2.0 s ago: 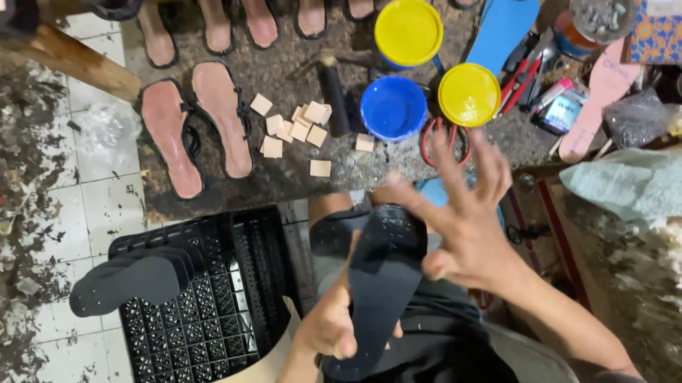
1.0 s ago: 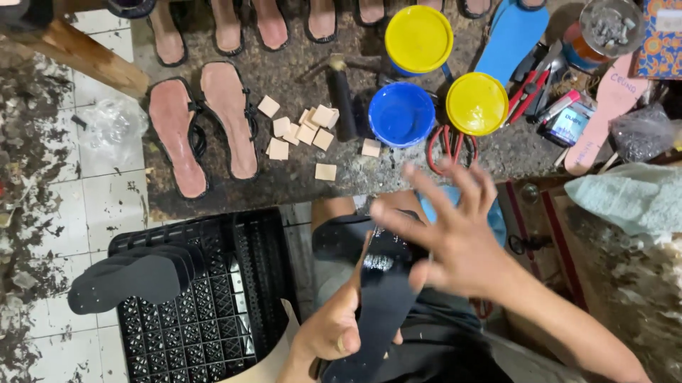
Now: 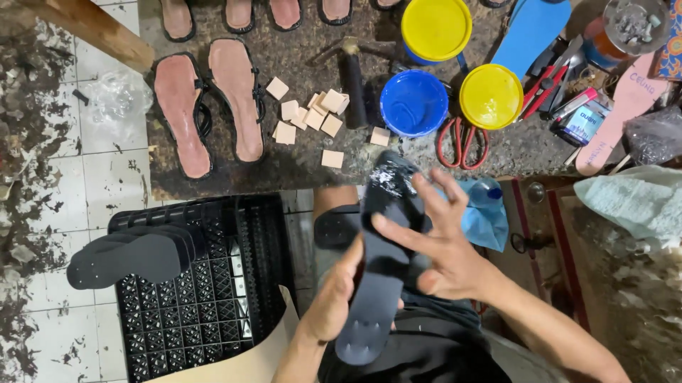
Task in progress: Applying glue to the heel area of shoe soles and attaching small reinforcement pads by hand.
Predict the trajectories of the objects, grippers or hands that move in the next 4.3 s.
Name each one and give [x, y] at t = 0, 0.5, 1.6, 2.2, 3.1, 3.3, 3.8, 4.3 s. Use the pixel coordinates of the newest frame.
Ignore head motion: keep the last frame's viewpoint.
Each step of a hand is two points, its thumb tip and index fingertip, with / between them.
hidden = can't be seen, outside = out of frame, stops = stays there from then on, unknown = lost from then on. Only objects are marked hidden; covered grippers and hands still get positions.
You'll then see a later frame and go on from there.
black heeled shoe sole: [382, 259] [390, 271] [390, 250] [375, 224] [372, 205] [373, 202] [376, 198] [365, 195]
left hand: [340, 277]/[377, 217] [354, 314]/[395, 231] [328, 294]/[376, 236] [294, 288]/[370, 229] [277, 275]/[354, 209] [275, 262]/[357, 202] [278, 239]/[355, 190] [271, 229]/[349, 181]
right hand: [427, 278]/[382, 219] [407, 313]/[380, 221] [401, 325]/[379, 236] [391, 362]/[375, 267] [393, 379]/[365, 291] [387, 378]/[363, 292] [405, 381]/[359, 313] outside/[355, 297]

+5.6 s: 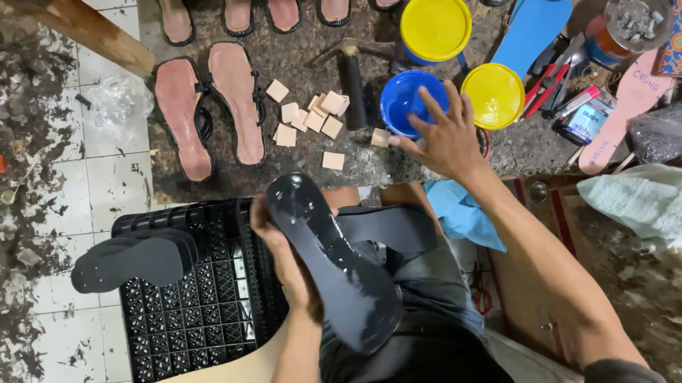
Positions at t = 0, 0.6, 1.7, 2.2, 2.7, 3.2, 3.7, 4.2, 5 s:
black heeled shoe sole: [332, 264] [375, 269] [364, 271] [372, 269] [354, 247] [343, 239] [352, 230] [365, 240] [369, 232]
left hand: [273, 238]/[266, 195] [355, 232]/[357, 208] [338, 230]/[345, 189] [340, 216]/[354, 182] [328, 197]/[376, 191] [300, 223]/[334, 188] [287, 230]/[366, 194] [288, 238]/[356, 189] [286, 228]/[361, 178]
right hand: [393, 138]/[404, 101] [408, 276]/[379, 209] [381, 352]/[367, 267] [380, 355]/[353, 272] [383, 315]/[382, 255] [411, 139]/[425, 126] [367, 350]/[347, 259] [374, 359]/[351, 271] [375, 372]/[343, 277]

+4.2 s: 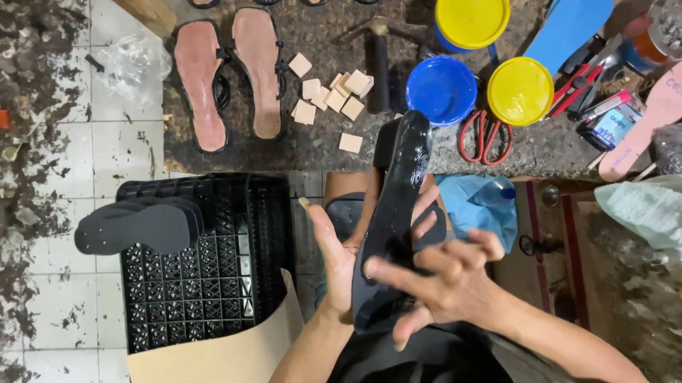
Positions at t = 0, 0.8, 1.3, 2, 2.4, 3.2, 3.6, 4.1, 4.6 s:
black heeled shoe sole: [393, 221] [398, 214] [393, 208] [374, 188] [354, 189] [391, 202] [399, 207] [394, 200] [385, 210]
left hand: [314, 213]/[388, 168] [311, 202]/[392, 157] [314, 195]/[381, 148] [299, 170]/[358, 132] [297, 176]/[339, 143] [316, 187]/[384, 150] [324, 189]/[397, 156] [318, 175]/[408, 151] [309, 187]/[389, 153]
right hand: [392, 344]/[375, 253] [394, 357]/[368, 257] [387, 372]/[364, 281] [381, 366]/[360, 280] [417, 123]/[430, 93] [392, 364]/[381, 270] [397, 366]/[369, 284] [442, 335]/[407, 248] [382, 329]/[370, 255]

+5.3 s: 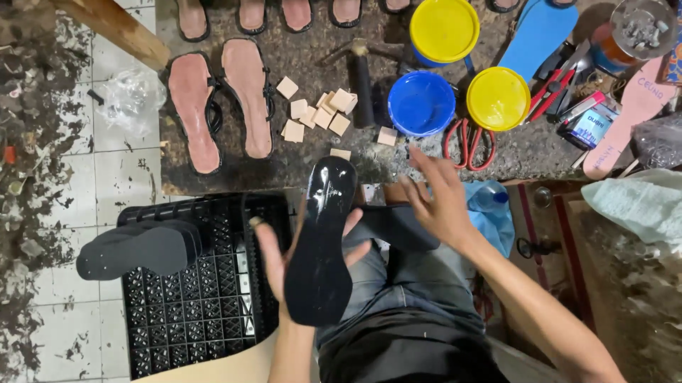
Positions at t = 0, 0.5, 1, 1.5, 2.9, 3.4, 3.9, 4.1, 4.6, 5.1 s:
black heeled shoe sole: [322, 243] [306, 253] [315, 252] [322, 240] [365, 240] [373, 253] [368, 247] [357, 241] [358, 240] [361, 253]
small beige square pad: [340, 153] [337, 158] [361, 161] [360, 160] [385, 195] [391, 200] [383, 199] [368, 190] [374, 190] [388, 199]
left hand: [257, 228]/[311, 195] [280, 218]/[294, 202] [292, 214]/[303, 193] [301, 200]/[312, 185] [366, 201]/[372, 172] [354, 209]/[375, 189] [355, 206]/[373, 188] [351, 203]/[366, 182] [340, 197]/[357, 169] [348, 207]/[376, 179]
right hand: [402, 180]/[410, 149] [341, 165]/[338, 128] [364, 167]/[351, 142] [364, 160]/[351, 133] [387, 198]/[410, 142] [387, 200]/[399, 141] [378, 200]/[393, 137] [403, 137]/[415, 93] [447, 142]/[424, 139] [389, 263]/[376, 200]

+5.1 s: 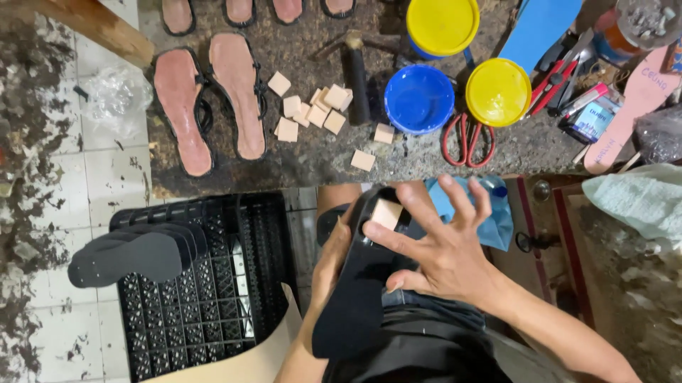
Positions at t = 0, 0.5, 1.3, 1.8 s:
small beige square pad: [385, 215] [377, 221] [405, 247] [418, 259]
left hand: [343, 228]/[371, 195] [344, 246]/[371, 217] unknown
right hand: [388, 284]/[372, 219] [404, 270]/[394, 203] [410, 264]/[411, 229] [468, 310]/[489, 214]

